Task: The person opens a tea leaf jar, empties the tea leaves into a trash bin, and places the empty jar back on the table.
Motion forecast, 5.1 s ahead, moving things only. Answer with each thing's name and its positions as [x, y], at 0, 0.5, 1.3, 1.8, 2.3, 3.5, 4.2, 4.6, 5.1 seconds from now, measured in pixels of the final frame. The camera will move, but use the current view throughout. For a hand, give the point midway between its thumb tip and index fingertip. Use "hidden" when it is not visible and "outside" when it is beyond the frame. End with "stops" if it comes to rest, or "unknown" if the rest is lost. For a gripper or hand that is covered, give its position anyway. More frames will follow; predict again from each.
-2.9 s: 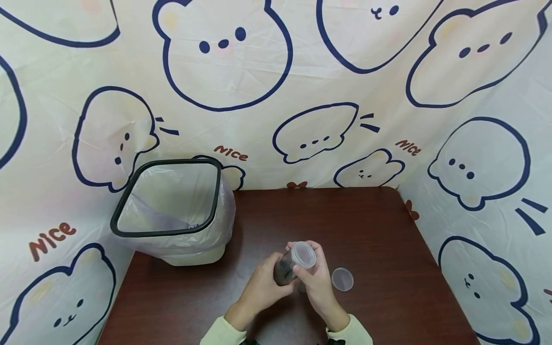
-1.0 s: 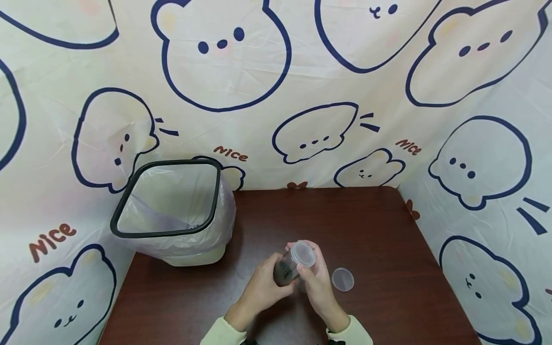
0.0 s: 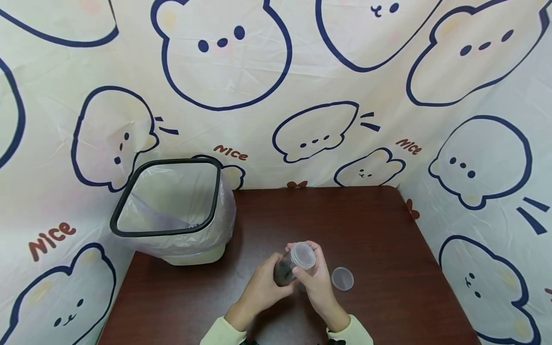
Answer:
small round translucent jar lid: [304, 255] [304, 255] [304, 255] [304, 255] [302, 255] [323, 245] [343, 246] [354, 250] [360, 253]
right hand: [290, 256] [292, 254] [291, 255] [292, 255] [291, 253] [315, 241] [335, 245] [346, 247] [354, 252]

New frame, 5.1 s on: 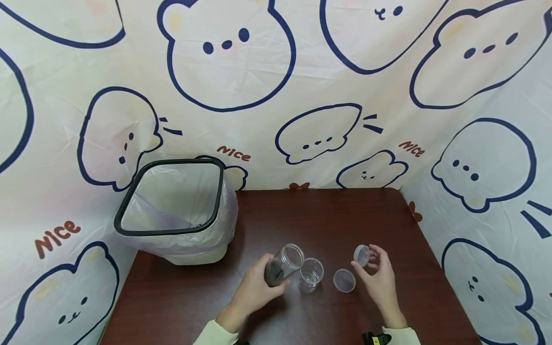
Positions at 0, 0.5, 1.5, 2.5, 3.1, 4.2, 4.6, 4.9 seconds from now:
tall clear tea leaf jar: [284, 265] [283, 265] [283, 265] [284, 264] [285, 261] [293, 259] [298, 260] [301, 261]
small round translucent jar lid: [362, 255] [366, 263] [372, 277] stops
left hand: [279, 275] [277, 275] [278, 274] [280, 273] [282, 273] [277, 259] [282, 261] [285, 260]
right hand: [356, 254] [360, 262] [366, 276] [368, 270] [369, 254] [315, 245] [302, 249] [302, 248]

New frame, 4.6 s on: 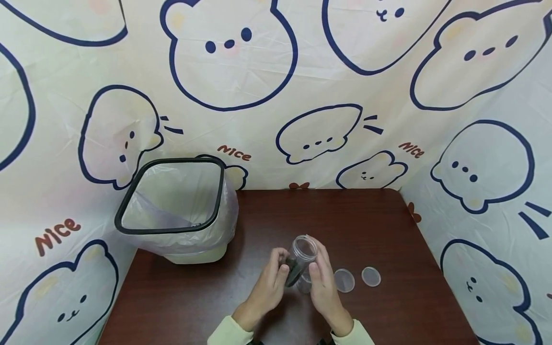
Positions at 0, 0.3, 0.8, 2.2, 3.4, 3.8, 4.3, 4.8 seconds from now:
tall clear tea leaf jar: [298, 260] [301, 260] [300, 261] [308, 258] [308, 235] [305, 226] [292, 206] [270, 188]
left hand: [282, 260] [285, 260] [287, 261] [254, 250] [120, 218] [111, 217] [118, 218] [117, 217]
right hand: [303, 248] [302, 247] [299, 249] [307, 241] [301, 222] [296, 214] [280, 197] [259, 186]

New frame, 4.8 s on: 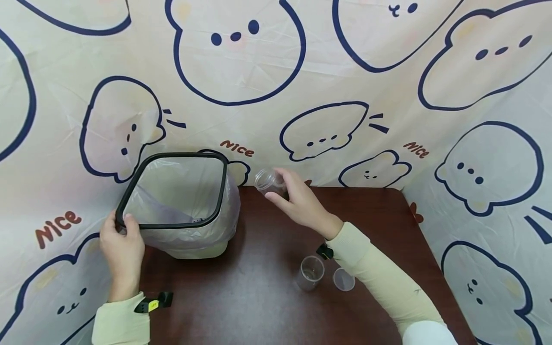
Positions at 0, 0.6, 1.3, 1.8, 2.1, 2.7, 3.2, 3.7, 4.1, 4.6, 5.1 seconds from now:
tall clear tea leaf jar: [274, 186] [245, 176] [218, 182] [211, 183] [216, 178] [219, 173] [217, 172] [216, 170] [215, 175] [217, 173] [219, 170]
right hand: [263, 183] [235, 176] [205, 183] [198, 185] [200, 181] [202, 177] [200, 176] [199, 176] [201, 174] [204, 177] [206, 175]

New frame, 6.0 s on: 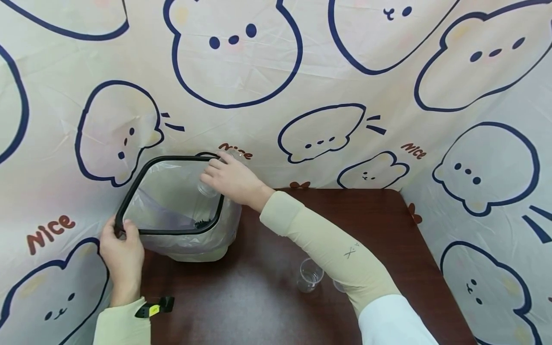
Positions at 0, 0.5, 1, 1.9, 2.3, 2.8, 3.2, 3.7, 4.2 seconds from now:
tall clear tea leaf jar: [219, 172] [223, 170] [226, 170] [247, 170] [260, 162] [277, 167] [284, 168] [302, 172] [311, 181]
right hand: [206, 177] [208, 175] [207, 171] [232, 166] [248, 160] [267, 158] [275, 158] [296, 160] [306, 169]

